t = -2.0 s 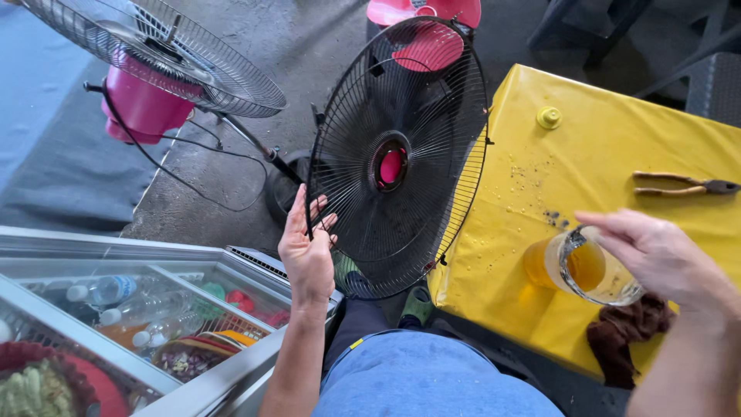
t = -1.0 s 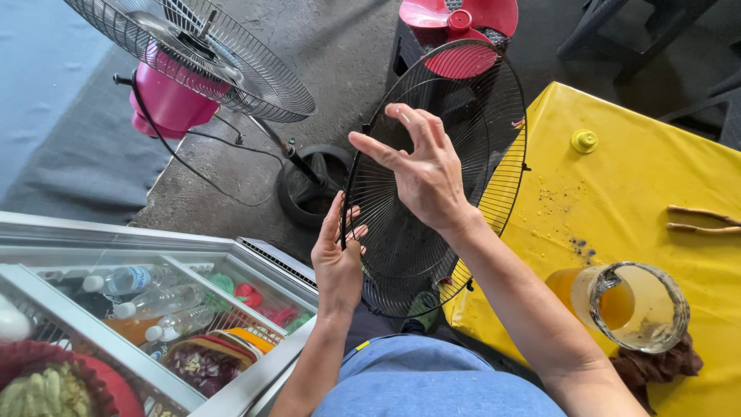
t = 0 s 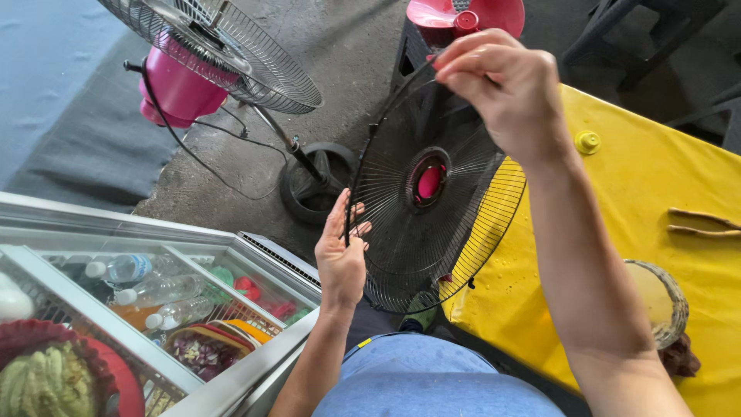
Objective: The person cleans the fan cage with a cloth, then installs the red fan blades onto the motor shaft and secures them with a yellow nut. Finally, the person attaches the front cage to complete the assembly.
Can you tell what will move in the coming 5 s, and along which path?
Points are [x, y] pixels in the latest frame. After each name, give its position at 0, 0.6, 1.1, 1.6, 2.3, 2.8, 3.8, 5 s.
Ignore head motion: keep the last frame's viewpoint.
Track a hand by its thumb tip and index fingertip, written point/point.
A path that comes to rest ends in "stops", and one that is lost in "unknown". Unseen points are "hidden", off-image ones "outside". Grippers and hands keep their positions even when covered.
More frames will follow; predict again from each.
black wire front fan cage: [435, 181] [438, 177] [439, 179] [439, 179] [427, 159] [404, 156] [404, 158] [391, 160]
clear pitcher of amber liquid: [651, 301] [651, 301] [651, 301] [651, 301] [651, 301] [651, 301] [651, 301] [620, 283]
left hand: [357, 238]/[346, 194] [367, 230]/[347, 188] [367, 231]/[344, 192] [367, 235]/[353, 190] [350, 217]/[339, 169] [337, 202]/[313, 158] [352, 204]/[317, 165] [346, 207]/[303, 172]
right hand: [449, 85]/[443, 78] [388, 194]/[374, 129] [391, 182]/[360, 133] [381, 134]/[379, 133] [370, 116]/[377, 111] [417, 158]/[416, 127] [401, 273]/[407, 265] [649, 288]/[660, 273]

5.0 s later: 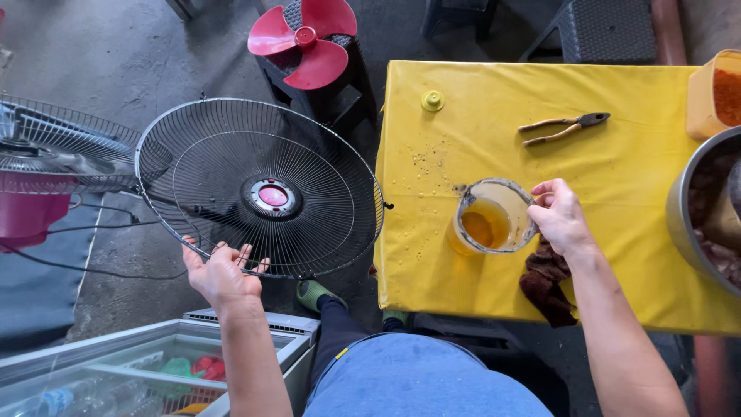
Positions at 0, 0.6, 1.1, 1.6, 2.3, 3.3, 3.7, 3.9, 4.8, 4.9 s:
black wire front fan cage: [266, 193] [268, 194] [271, 189] [263, 181] [233, 172] [287, 183] [281, 186] [278, 186] [223, 182] [222, 184]
clear pitcher of amber liquid: [490, 219] [649, 137] [623, 152] stops
brown cloth: [545, 281] [545, 281] [545, 281] [548, 239] [295, 219] [264, 146] [194, 178] [235, 85] [278, 216] [246, 245]
left hand: [237, 255]/[184, 239] [236, 255]/[183, 242] [237, 252]/[187, 239] [228, 256]/[179, 239] [208, 264]/[154, 244] [247, 267]/[205, 244] [241, 272]/[199, 246] [246, 275]/[200, 242] [198, 277]/[144, 254] [200, 277]/[147, 256]
right hand: [534, 209]/[537, 192] [691, 154]/[728, 139] [604, 220]/[642, 203] [556, 226]/[556, 226] [320, 248]/[316, 233] [272, 166]/[270, 141] [244, 175]/[238, 155] [257, 118]/[255, 83] [310, 219]/[302, 208] [290, 245]/[276, 230]

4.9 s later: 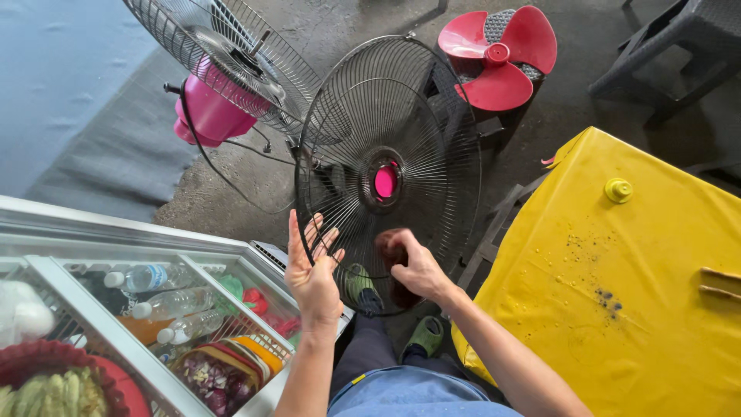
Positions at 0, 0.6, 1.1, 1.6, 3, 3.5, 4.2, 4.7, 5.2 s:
black wire front fan cage: [387, 180] [397, 192] [413, 185] [407, 190] [519, 197] [510, 174] [487, 141] [463, 183] [509, 215]
brown cloth: [396, 259] [399, 236] [468, 153] [590, 236] [467, 180] [439, 221] [435, 273] [550, 356] [506, 138]
left hand: [327, 256]/[293, 214] [336, 270]/[303, 225] [338, 272]/[306, 224] [322, 273]/[287, 232] [408, 288]/[402, 247] [399, 259]/[388, 218] [386, 244]/[363, 207] [369, 249]/[345, 206] [394, 249]/[381, 214]
right hand: [403, 258]/[398, 237] [404, 259]/[403, 240] [458, 182]/[460, 159] [658, 246]/[593, 210] [497, 163]/[467, 156] [476, 189]/[443, 187] [471, 256]/[442, 246] [578, 313]/[542, 304] [469, 155]/[484, 127]

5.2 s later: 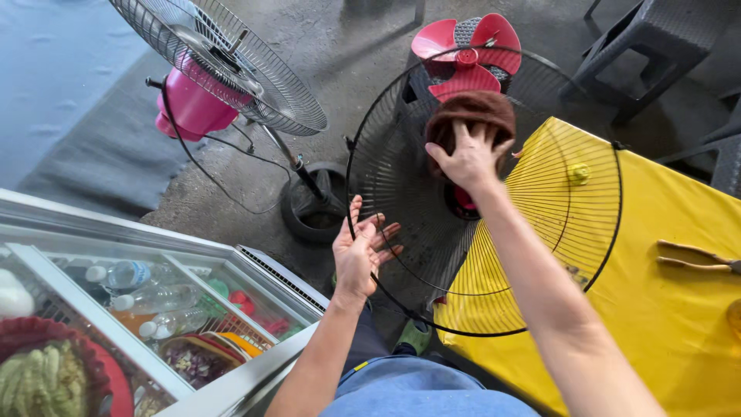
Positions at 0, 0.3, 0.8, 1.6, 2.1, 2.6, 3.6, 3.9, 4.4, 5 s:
black wire front fan cage: [475, 195] [468, 209] [464, 211] [427, 139] [459, 125] [449, 113] [455, 128] [463, 139] [455, 145] [426, 138]
brown cloth: [469, 125] [386, 174] [473, 124] [578, 331] [634, 378] [601, 288] [491, 313] [441, 327] [576, 306] [539, 221]
left hand: [370, 231]/[357, 200] [367, 244]/[362, 209] [365, 249]/[348, 205] [340, 196]/[306, 159] [339, 199]/[299, 151] [313, 200]/[267, 152] [325, 206]/[286, 155] [336, 202]/[302, 152] [327, 206]/[291, 159] [307, 218]/[264, 172]
right hand: [438, 144]/[450, 118] [387, 216]/[362, 195] [482, 144]/[475, 130] [628, 351]/[622, 304] [596, 364]/[631, 354] [560, 268]/[586, 260] [470, 341]/[463, 322] [465, 318]/[454, 318] [562, 327]/[582, 306] [538, 231]/[538, 218]

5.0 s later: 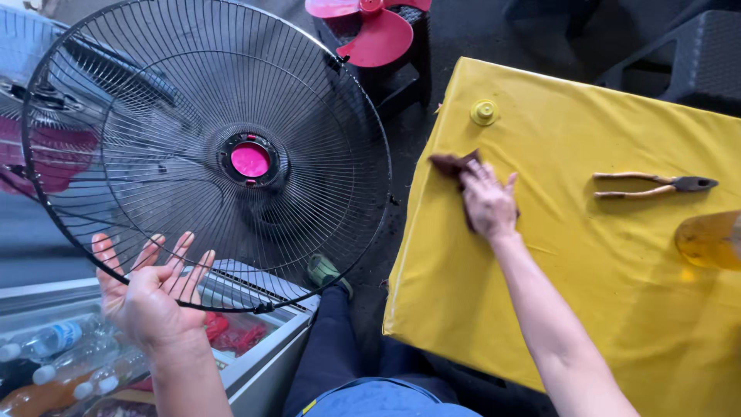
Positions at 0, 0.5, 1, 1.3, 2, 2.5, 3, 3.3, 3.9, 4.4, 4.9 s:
black wire front fan cage: [236, 159] [243, 161] [284, 155] [341, 163] [505, 259] [538, 248] stops
brown cloth: [465, 180] [421, 288] [448, 227] [459, 285] [695, 375] [642, 341] hidden hidden hidden hidden hidden
red three-blade fan propeller: [370, 14] [370, 14] [370, 14] [370, 14] [370, 14] [370, 14] [370, 14] [370, 14] [370, 14] outside outside
left hand: [167, 272]/[97, 238] [181, 267]/[118, 235] [205, 255]/[145, 212] [242, 243]/[197, 192] [403, 263]/[403, 220] [389, 209]/[387, 195] [356, 121]/[357, 116] [352, 101]/[353, 98] [330, 55]/[330, 61] [304, 58]/[305, 66] [284, 64]/[276, 80]
right hand: [467, 191]/[464, 177] [436, 307]/[427, 293] [441, 250]/[440, 230] [474, 309]/[463, 292] [724, 371]/[724, 367] [688, 308]/[722, 309] [486, 133]/[503, 121] [493, 144]/[509, 134] [507, 94]/[528, 77] [408, 37]/[424, 21] [335, 31]/[330, 33]

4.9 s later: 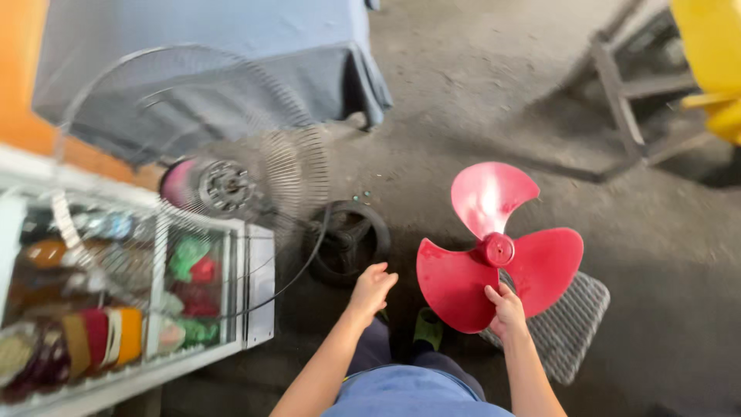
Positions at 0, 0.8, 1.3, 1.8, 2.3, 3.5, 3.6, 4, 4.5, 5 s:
red three-blade fan propeller: [498, 249] [226, 190] [317, 81] [319, 39] [344, 142] [236, 143] [267, 139] [327, 87] [340, 69] [314, 100]
left hand: [396, 275]/[386, 262] [224, 268]/[222, 249] [288, 171]/[286, 148] [296, 154]/[282, 111] [230, 172]/[234, 165] [236, 146]/[243, 148] [254, 146]/[253, 141] [295, 97]/[275, 69] [356, 107]/[342, 59] [304, 115]/[283, 85]
right hand: [485, 284]/[483, 277] [328, 176]/[329, 153] [356, 88]/[345, 67] [358, 42]/[351, 27] [365, 141]/[357, 127] [264, 144]/[243, 126] [282, 137]/[268, 119] [360, 64]/[360, 19] [349, 65]/outside [336, 80]/[330, 50]

